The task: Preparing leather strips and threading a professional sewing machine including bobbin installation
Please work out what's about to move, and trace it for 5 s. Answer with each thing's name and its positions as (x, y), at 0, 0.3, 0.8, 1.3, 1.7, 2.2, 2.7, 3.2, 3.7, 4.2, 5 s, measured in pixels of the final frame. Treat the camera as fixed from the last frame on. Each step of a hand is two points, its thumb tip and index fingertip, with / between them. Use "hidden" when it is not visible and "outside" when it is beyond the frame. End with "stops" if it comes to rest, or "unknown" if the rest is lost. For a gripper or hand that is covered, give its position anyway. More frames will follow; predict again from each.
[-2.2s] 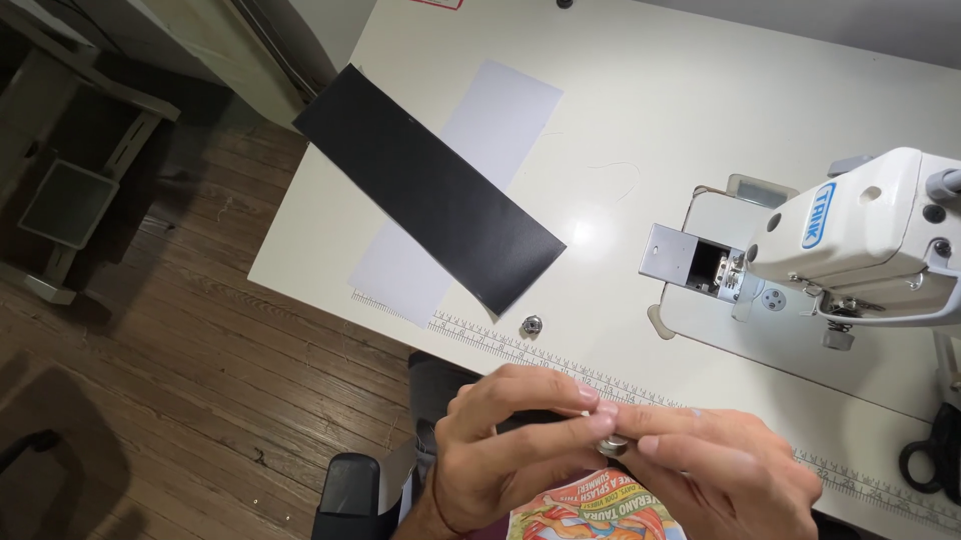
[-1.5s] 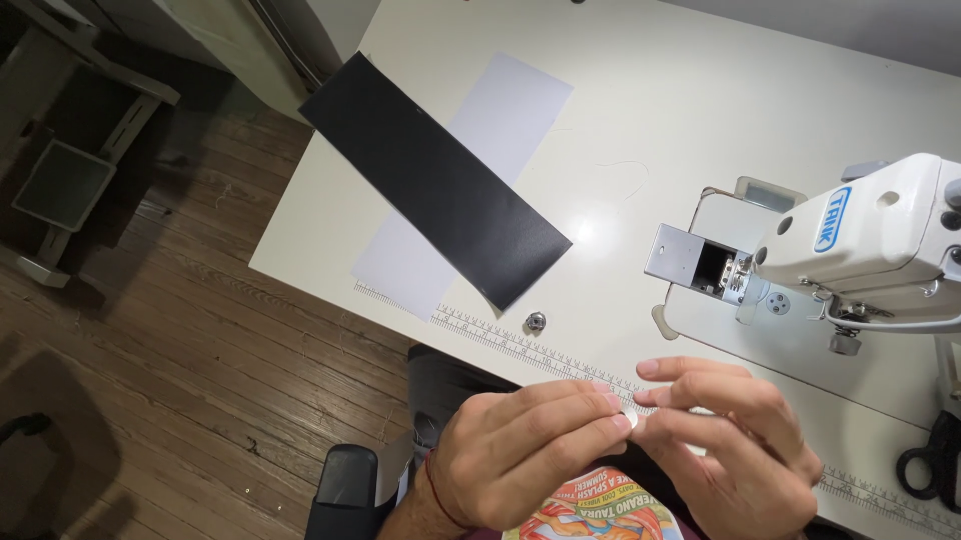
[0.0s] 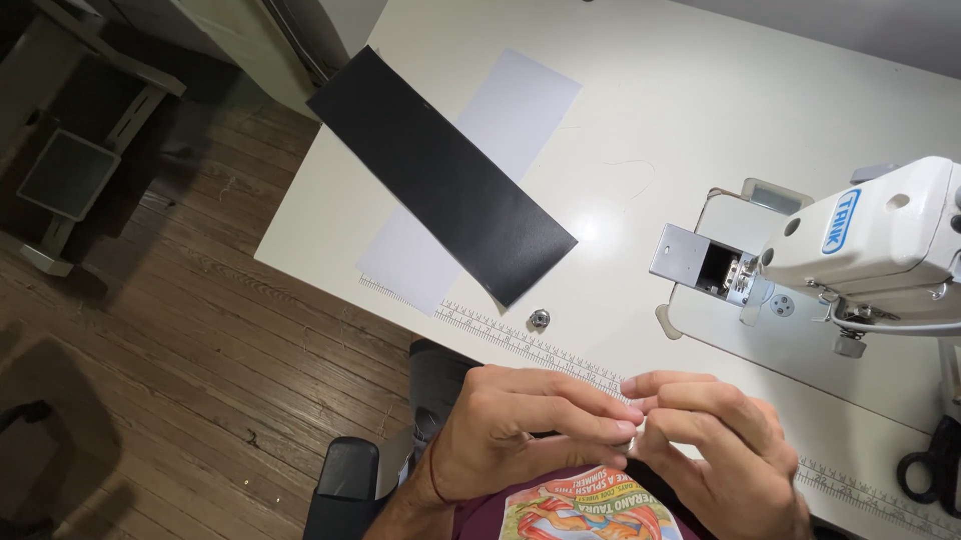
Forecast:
metal bobbin with white thread: (637, 432) (630, 440) (636, 450) (637, 458) (633, 466) (612, 411) (605, 388) (610, 403) (608, 346) (601, 348) (598, 379)
metal bobbin case: (539, 318) (539, 318) (539, 318) (539, 318) (539, 318) (539, 318) (539, 318) (539, 318) (539, 318) (574, 348) (592, 381)
left hand: (620, 460)/(623, 437) (621, 456)/(628, 432) (633, 464)/(641, 431) (623, 475)/(638, 455) (625, 470)/(633, 450) (611, 419)/(616, 394) (602, 398)/(601, 374) (610, 417)/(602, 389) (553, 332)/(541, 291) (579, 369)/(574, 335) (602, 405)/(582, 374)
right hand: (637, 424)/(645, 434) (644, 438)/(643, 445) (656, 443)/(646, 448) (643, 458)/(653, 452) (647, 460)/(646, 452) (675, 439)/(705, 442) (618, 430)/(682, 363) (624, 414)/(629, 404) (616, 360)/(617, 356) (601, 354)/(618, 360) (607, 395)/(619, 393)

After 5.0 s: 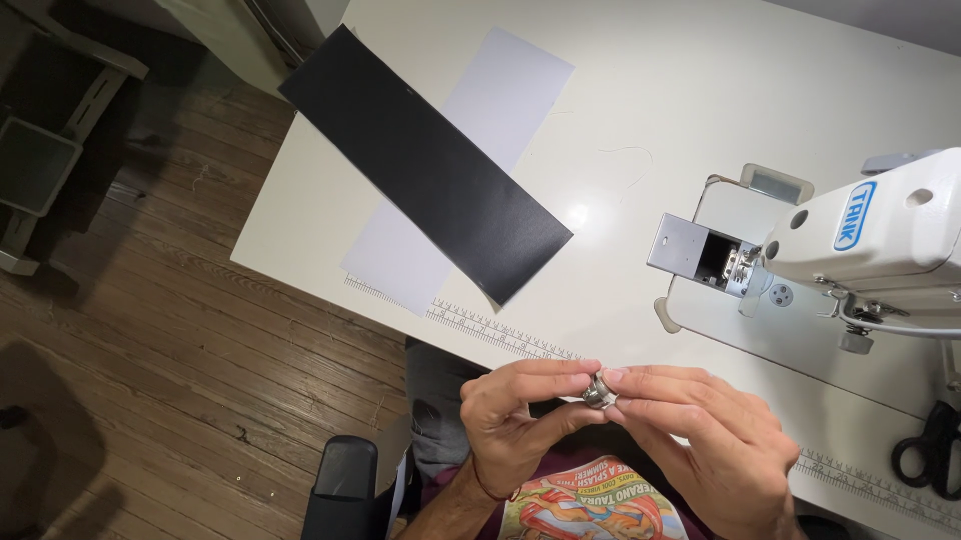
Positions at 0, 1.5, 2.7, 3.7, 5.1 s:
metal bobbin with white thread: (601, 390) (602, 412) hidden hidden hidden
metal bobbin case: (595, 393) (599, 420) (660, 443) hidden (724, 449)
left hand: (604, 416)/(584, 384) (614, 426)/(594, 420) (666, 452)/(659, 428) (728, 468)/(731, 461) (725, 451)/(725, 433)
right hand: (610, 407)/(623, 405) (612, 456)/(634, 446) (706, 440)/(700, 442) (808, 477)/(795, 489) (759, 450)/(737, 446)

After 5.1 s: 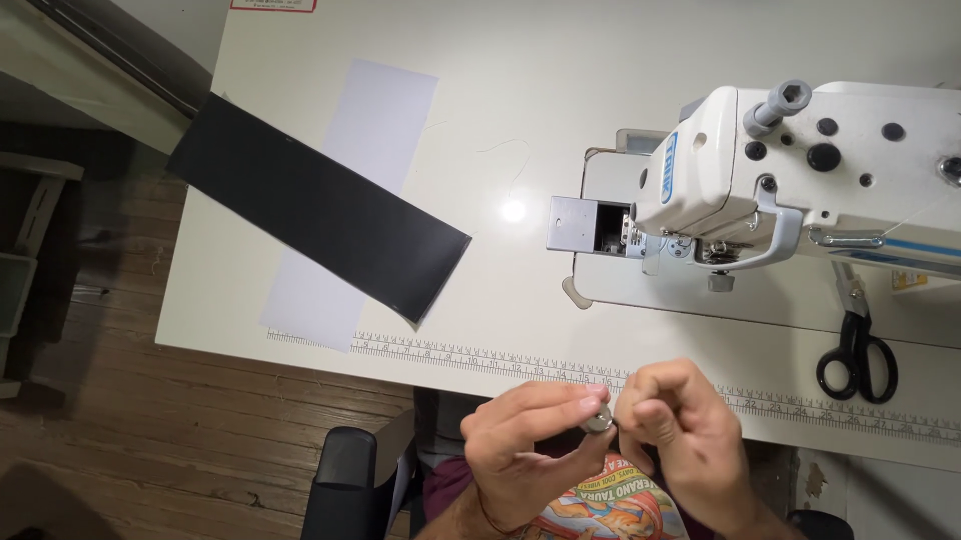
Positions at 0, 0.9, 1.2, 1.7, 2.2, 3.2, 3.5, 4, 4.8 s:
metal bobbin case: (596, 420) (583, 429) (536, 386) (549, 405) (548, 362) (511, 333) (501, 352) (513, 358) (518, 351)
left hand: (610, 419)/(595, 403) (599, 451)/(576, 418) (558, 414)/(535, 399) (544, 421)/(539, 385) (560, 380)/(541, 345) (501, 340)/(492, 318) (497, 364)/(483, 337) (496, 366)/(494, 343) (505, 360)/(500, 338)
right hand: (646, 409)/(635, 409) (613, 451)/(627, 467) (612, 474)/(636, 492) (593, 384)/(614, 381) (550, 376)/(551, 343) (515, 354)/(505, 319) (516, 367)/(506, 339) (521, 363)/(511, 345) (529, 349)/(513, 343)

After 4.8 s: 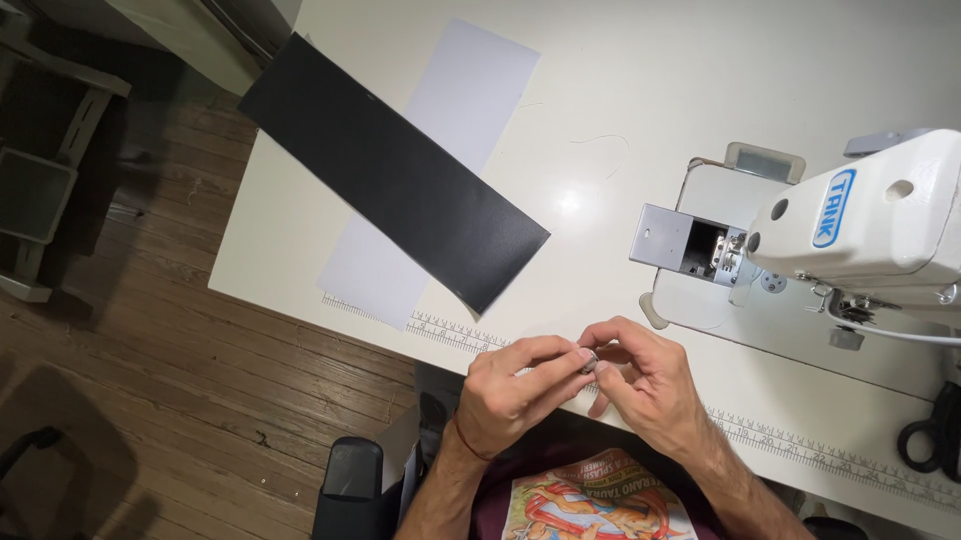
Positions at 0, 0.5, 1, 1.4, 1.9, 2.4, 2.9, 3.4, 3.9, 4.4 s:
metal bobbin with white thread: hidden (619, 359) (602, 385) (616, 421) (612, 454) (609, 456) (644, 466) outside outside outside
metal bobbin case: (589, 363) (565, 339) (544, 317) stops
left hand: (586, 375)/(587, 353) (547, 332)/(549, 311) (594, 399)/(591, 386) (587, 434)/(601, 424) (609, 455)/(600, 436) (599, 452)/(595, 439) (639, 464)/(634, 448) outside outside outside
right hand: (601, 362)/(583, 353) (619, 371)/(619, 352) (603, 397)/(614, 370) (624, 431)/(645, 416) (622, 457)/(667, 446) (621, 465)/(632, 451) (650, 471)/(671, 448) outside outside outside

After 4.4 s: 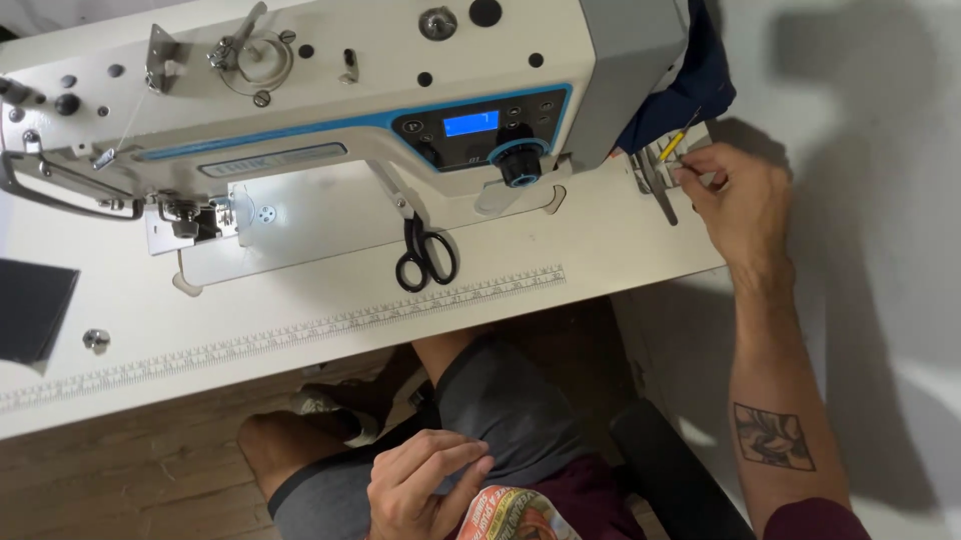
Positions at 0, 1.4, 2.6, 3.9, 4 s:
nearly empty metal bobbin: hidden (667, 368) outside (400, 485) (382, 470)
left hand: (492, 452)/(484, 455) (636, 453)/(653, 431) outside (392, 502)/(375, 498) (372, 488)/(352, 483)
right hand: (676, 172)/(680, 164) (692, 385)/(660, 360) (554, 465)/(522, 431) (604, 172)/(628, 154) (600, 103)/(624, 64)

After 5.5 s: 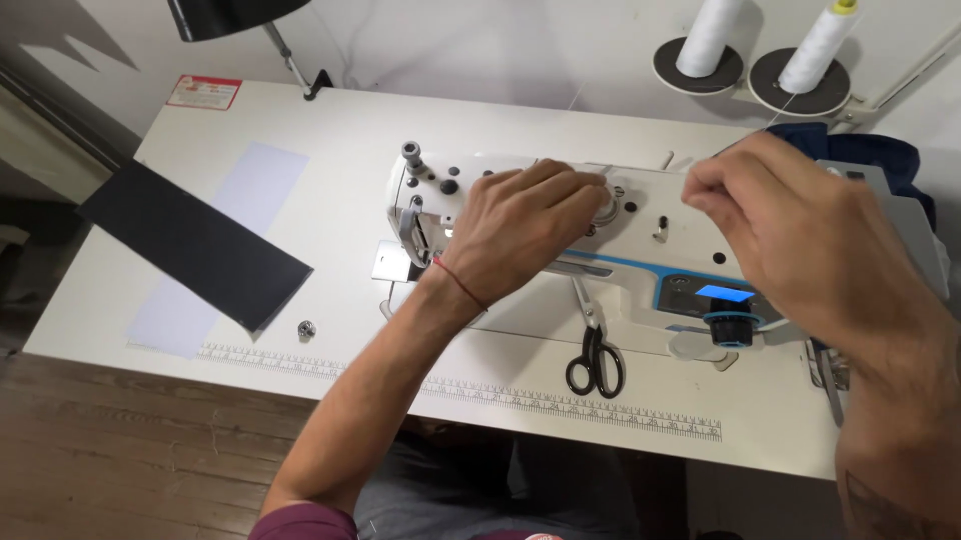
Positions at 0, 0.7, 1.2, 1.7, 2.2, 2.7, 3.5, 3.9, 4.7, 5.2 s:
strand of white thread: (686, 195) (594, 181) (581, 178) (641, 179) (624, 236) (622, 230) (632, 249) (633, 262) hidden hidden
left hand: (594, 205)/(593, 204) (567, 232)/(596, 209) (608, 255)/(584, 226) (607, 262)/(580, 228) (588, 205)/(604, 174) (597, 192)/(589, 205) (598, 206)/(594, 200) (608, 249)/(616, 226) (592, 233)/(590, 242) (586, 240)/(583, 245)
right hand: (695, 199)/(701, 199) (597, 190)/(599, 185) (590, 181)/(594, 180) (657, 190)/(659, 174) (634, 226)/(639, 232) (625, 234)/(627, 237) (639, 247)/(639, 249) (639, 263)/(644, 250) (657, 260)/(662, 243) (654, 264)/(668, 240)

